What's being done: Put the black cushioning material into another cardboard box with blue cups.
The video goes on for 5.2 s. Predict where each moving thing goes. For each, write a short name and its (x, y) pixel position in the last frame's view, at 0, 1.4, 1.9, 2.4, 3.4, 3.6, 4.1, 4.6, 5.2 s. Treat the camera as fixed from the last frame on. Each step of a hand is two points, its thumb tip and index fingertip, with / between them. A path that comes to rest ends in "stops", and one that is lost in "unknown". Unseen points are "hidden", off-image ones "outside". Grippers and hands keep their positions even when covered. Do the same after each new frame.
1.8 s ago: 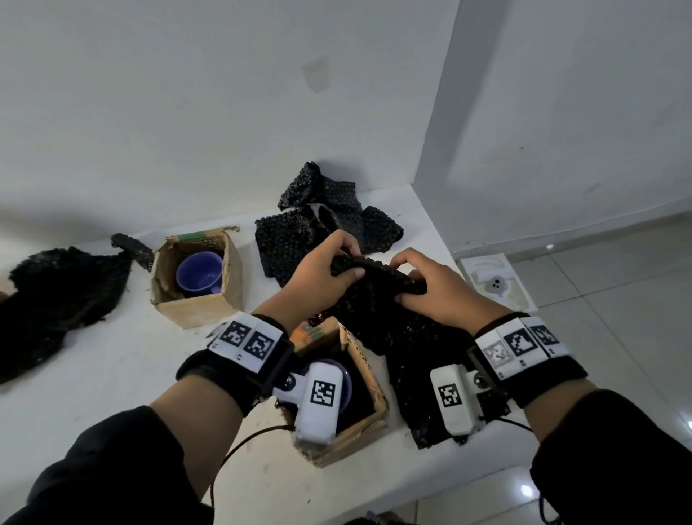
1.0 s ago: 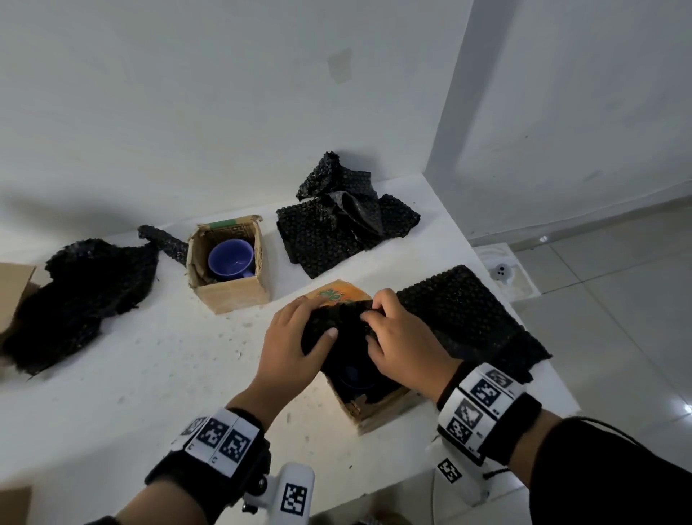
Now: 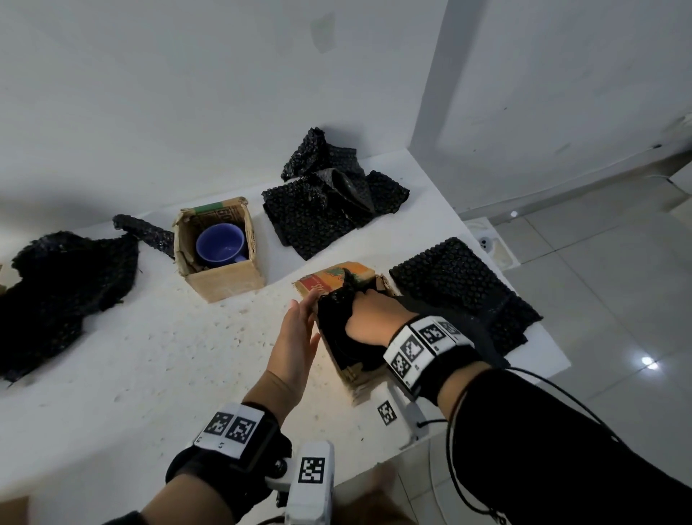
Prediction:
black bubble wrap piece: (341, 319) (338, 333) (343, 327) (351, 316) stops
right hand: (352, 321)/(358, 319) (350, 329)/(336, 307) (331, 334)/(331, 327) (361, 334)/(346, 293) (359, 356)/(399, 361) (352, 365)/(381, 356) (355, 377)/(404, 384) (332, 356)/(355, 310) (328, 333)/(354, 296)

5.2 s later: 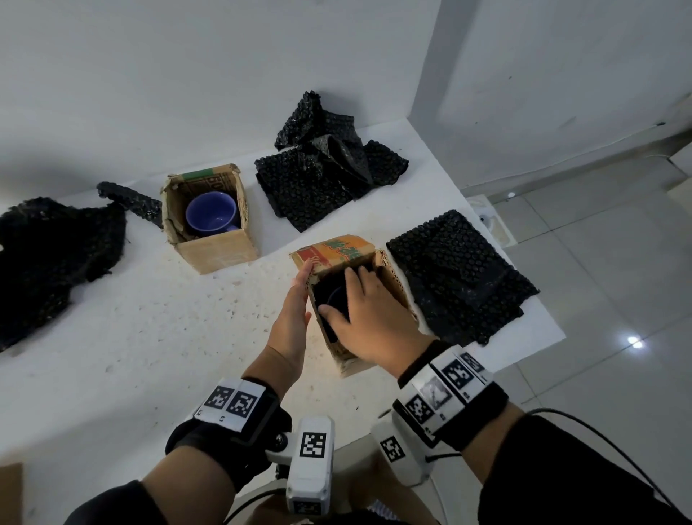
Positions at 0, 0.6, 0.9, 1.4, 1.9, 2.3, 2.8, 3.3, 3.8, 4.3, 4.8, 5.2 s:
black bubble wrap piece: (462, 281) (482, 270) (469, 261) (454, 245) (449, 200) (371, 246) (322, 285) (323, 294) (326, 290) (331, 292) (329, 305) (327, 301)
left hand: (304, 274)/(318, 258) (383, 240)/(370, 209) (474, 227)/(460, 200) (443, 244)/(436, 235) (407, 198)/(442, 176) (337, 255)/(347, 217) (295, 280)/(315, 264) (279, 280)/(310, 271) (289, 282)/(311, 273) (298, 283)/(318, 273) (304, 279)/(320, 273) (305, 282)/(322, 272)
right hand: (323, 302)/(350, 266) (409, 271)/(408, 248) (479, 247)/(475, 222) (463, 248)/(451, 227) (479, 185)/(469, 173) (377, 236)/(369, 209) (325, 303)/(323, 296) (329, 320)/(320, 299) (328, 319)/(334, 301) (341, 274)/(342, 279) (346, 319)/(344, 333) (326, 330)/(348, 341)

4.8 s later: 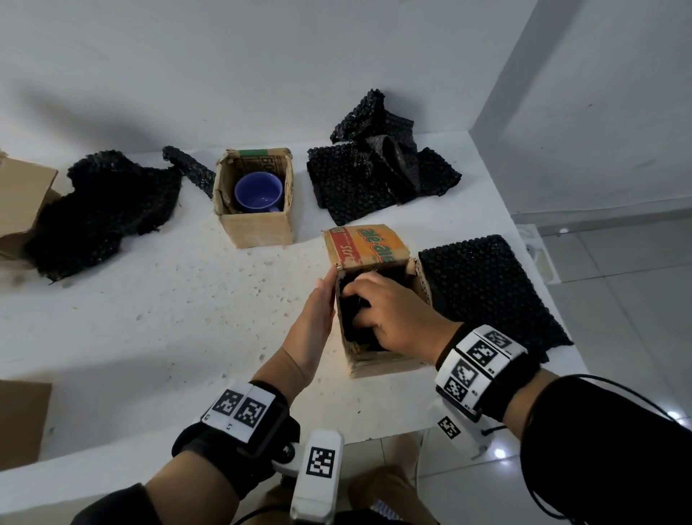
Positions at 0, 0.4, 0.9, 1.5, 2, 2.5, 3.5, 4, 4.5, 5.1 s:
cardboard box with orange printed flap: (378, 308) (379, 310) (383, 310) (380, 311) (377, 310) (380, 312) (380, 311) (383, 310) (399, 308) (399, 308)
black bubble wrap piece: (353, 303) (352, 299) (362, 309) (366, 284) (359, 285) (376, 274) (359, 286) (359, 287) (414, 281) (414, 281)
square black bubble wrap sheet: (492, 294) (492, 294) (492, 294) (492, 294) (492, 294) (492, 294) (492, 294) (492, 294) (504, 306) (475, 307)
left hand: (333, 272)/(350, 269) (333, 275)/(352, 269) (333, 274)/(351, 260) (335, 277)/(348, 261) (345, 294)/(345, 262) (342, 301)/(346, 265) (342, 304)/(349, 268) (342, 305)/(347, 267) (392, 243)/(388, 203) (480, 271)/(468, 242)
right hand: (366, 320)/(361, 334) (345, 327)/(364, 343) (374, 345)/(351, 326) (396, 311)/(393, 301) (376, 288)/(373, 283) (357, 317)/(370, 281) (356, 306)/(372, 285) (355, 308)/(372, 283) (445, 281)/(439, 256) (506, 305)/(539, 289)

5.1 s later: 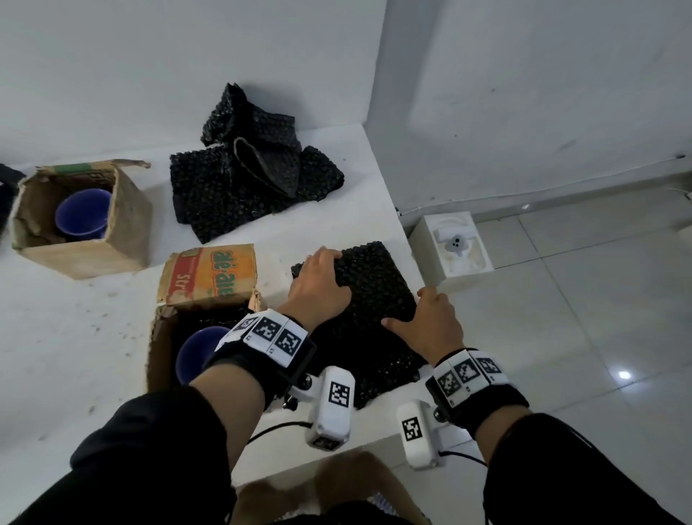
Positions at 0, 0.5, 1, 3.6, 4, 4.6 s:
cardboard box with orange printed flap: (203, 336) (203, 336) (203, 336) hidden (192, 363) (201, 364)
square black bubble wrap sheet: (362, 319) (364, 324) (313, 260) (254, 319) (246, 318) (241, 333)
left hand: (348, 287)/(339, 253) (337, 298)/(334, 293) (266, 253)/(258, 231) unknown
right hand: (381, 320)/(421, 297) (374, 330)/(393, 335) (375, 276)/(379, 249) (177, 382)/(174, 337) (170, 376)/(169, 344) (224, 342)/(193, 306)

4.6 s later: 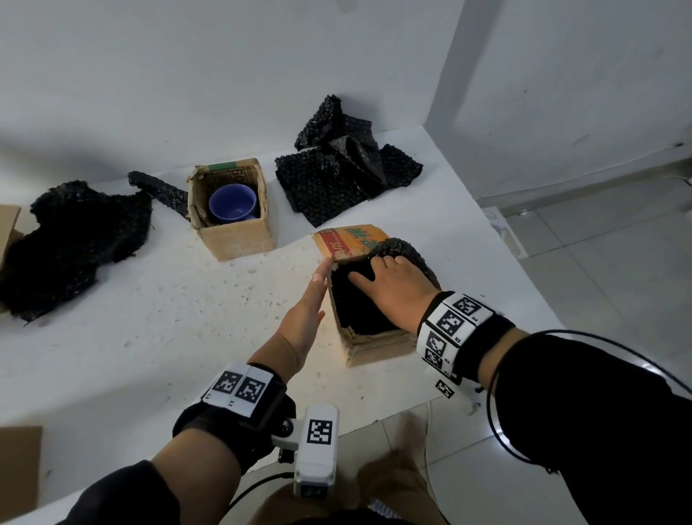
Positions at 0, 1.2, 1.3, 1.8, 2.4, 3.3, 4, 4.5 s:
square black bubble wrap sheet: (381, 287) (378, 280) (375, 280) (366, 286) (365, 290) (362, 287) (377, 298) (377, 298)
left hand: (319, 271)/(329, 253) (321, 273)/(328, 253) (321, 273)/(330, 252) (322, 274)/(330, 253) (318, 272)/(329, 253) (320, 266)/(333, 254) (336, 273)/(337, 267) (326, 302)/(343, 282)
right hand: (377, 290)/(346, 263) (345, 287)/(359, 276) (352, 289)/(359, 267) (340, 285)/(366, 269) (370, 315)/(398, 335) (351, 306)/(362, 283) (417, 264)/(408, 245) (426, 285)/(412, 257)

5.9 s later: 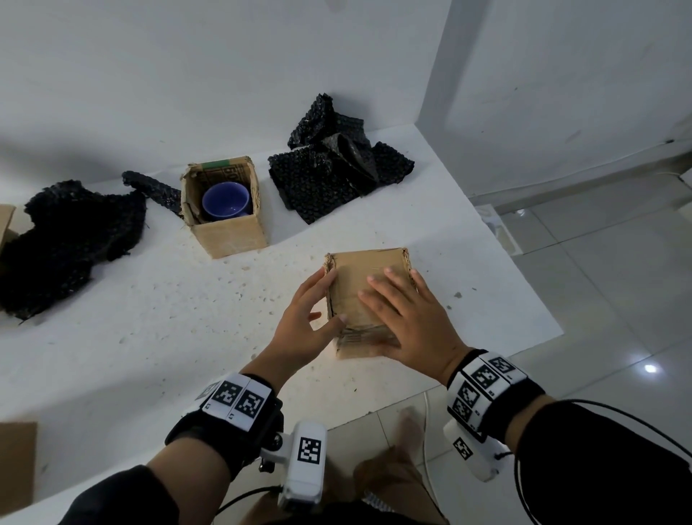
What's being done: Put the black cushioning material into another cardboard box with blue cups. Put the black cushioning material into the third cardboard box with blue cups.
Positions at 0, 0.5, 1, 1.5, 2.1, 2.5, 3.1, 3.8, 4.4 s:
folded gray-black bubble wrap piece: (350, 157) (350, 157) (350, 157) (350, 157) (351, 164) (347, 111) (270, 97) (210, 183) (211, 195)
left hand: (347, 316)/(338, 269) (350, 314)/(337, 270) (343, 293)/(324, 248) (336, 181)/(330, 153) (345, 163)/(351, 147) (319, 114)/(332, 105) (246, 80)/(256, 94) (183, 168)/(190, 158) (171, 175)/(185, 162)
right hand: (363, 345)/(363, 292) (377, 338)/(361, 287) (366, 321)/(361, 285) (354, 166)/(351, 163) (355, 174)/(353, 163) (350, 112)/(353, 91) (294, 98)/(278, 82) (237, 177)/(236, 180) (217, 205)/(217, 176)

